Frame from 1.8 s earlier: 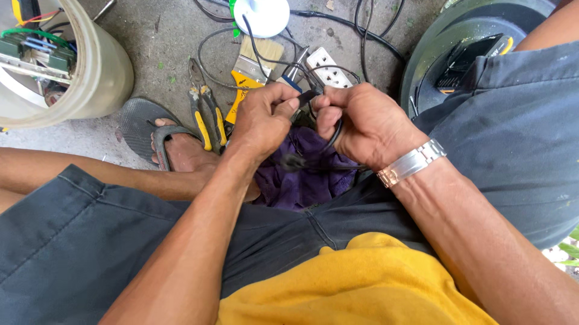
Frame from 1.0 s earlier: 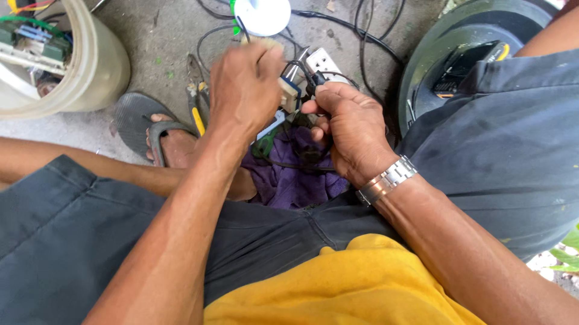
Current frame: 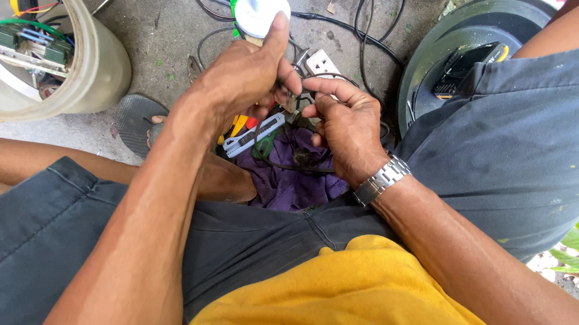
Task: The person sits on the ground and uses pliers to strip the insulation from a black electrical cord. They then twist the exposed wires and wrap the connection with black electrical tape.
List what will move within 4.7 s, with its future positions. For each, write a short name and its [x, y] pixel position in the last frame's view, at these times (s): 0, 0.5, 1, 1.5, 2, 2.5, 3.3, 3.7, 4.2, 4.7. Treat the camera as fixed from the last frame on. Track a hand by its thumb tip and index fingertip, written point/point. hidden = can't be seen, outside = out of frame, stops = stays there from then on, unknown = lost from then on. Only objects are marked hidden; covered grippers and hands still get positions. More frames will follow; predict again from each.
black electrical tape: [301, 83] [296, 90] [299, 87] [289, 96] [300, 88] [302, 93] [314, 72] [306, 73] [299, 86] [297, 92]
left hand: [287, 21]/[293, 90] [279, 92]/[280, 88] [287, 70]/[284, 108] [264, 93]/[267, 97] [283, 95]/[279, 97] [279, 108]/[279, 109] [269, 49]/[263, 65] [309, 53]/[309, 62] [297, 64]/[289, 92] [287, 90]/[288, 81]
right hand: [317, 97]/[303, 86] [319, 88]/[315, 92] [320, 85]/[315, 93] [316, 96]/[312, 106] [323, 85]/[317, 91] [327, 88]/[321, 90] [311, 87]/[301, 100] [303, 89]/[289, 90] [307, 98]/[298, 98] [306, 97]/[295, 94]

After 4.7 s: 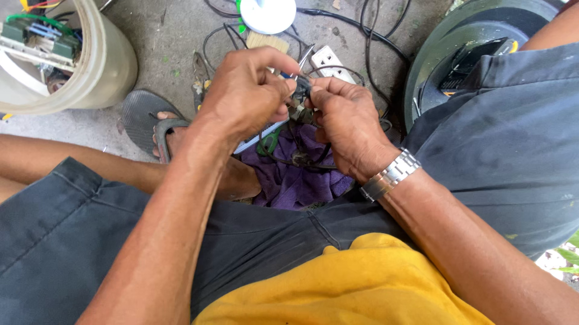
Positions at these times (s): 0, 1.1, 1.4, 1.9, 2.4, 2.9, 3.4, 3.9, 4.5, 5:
black electrical cord: [305, 88] [303, 90] [303, 88] [307, 82] [309, 84] [313, 85] [306, 94] [308, 81] [303, 72] [312, 81]
black electrical tape: [302, 87] [303, 88] [303, 87] [304, 84] [306, 81] [310, 77] [304, 88] [314, 74] [306, 63] hidden
left hand: [293, 84]/[293, 75] [296, 81]/[286, 92] [296, 88]/[288, 98] [298, 86]/[293, 91] [296, 81]/[304, 75] [304, 85]/[312, 83] [296, 83]/[303, 91] [308, 67]/[304, 69] [300, 56]/[300, 65] [266, 112]/[261, 112]
right hand: [312, 91]/[300, 89] [312, 91]/[308, 95] [310, 83]/[310, 91] [315, 82]/[313, 86] [318, 79]/[308, 83] [322, 77]/[311, 83] [314, 88]/[306, 91] [304, 90]/[299, 94] [304, 89]/[306, 95] [318, 87]/[318, 84]

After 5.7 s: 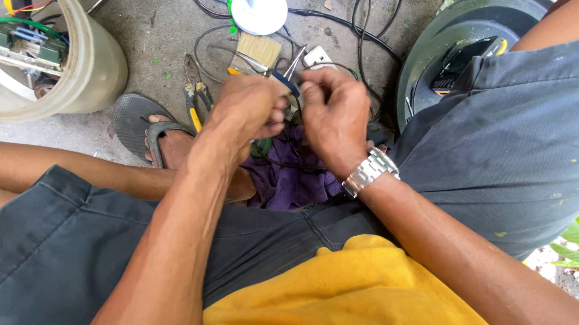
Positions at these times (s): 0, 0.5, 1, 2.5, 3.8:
black electrical cord: [300, 86] [298, 97] [284, 74] [252, 47] [252, 80]
black electrical tape: hidden hidden [281, 66] [249, 40] hidden
left hand: [274, 90]/[281, 95] [301, 72]/[298, 91] [271, 60]/[275, 72] [206, 43]/[221, 52] [184, 41]/[189, 48]
right hand: [309, 81]/[307, 76] [305, 84]/[306, 86] [292, 60]/[286, 75] [262, 36]/[248, 59] [284, 35]/[294, 43]

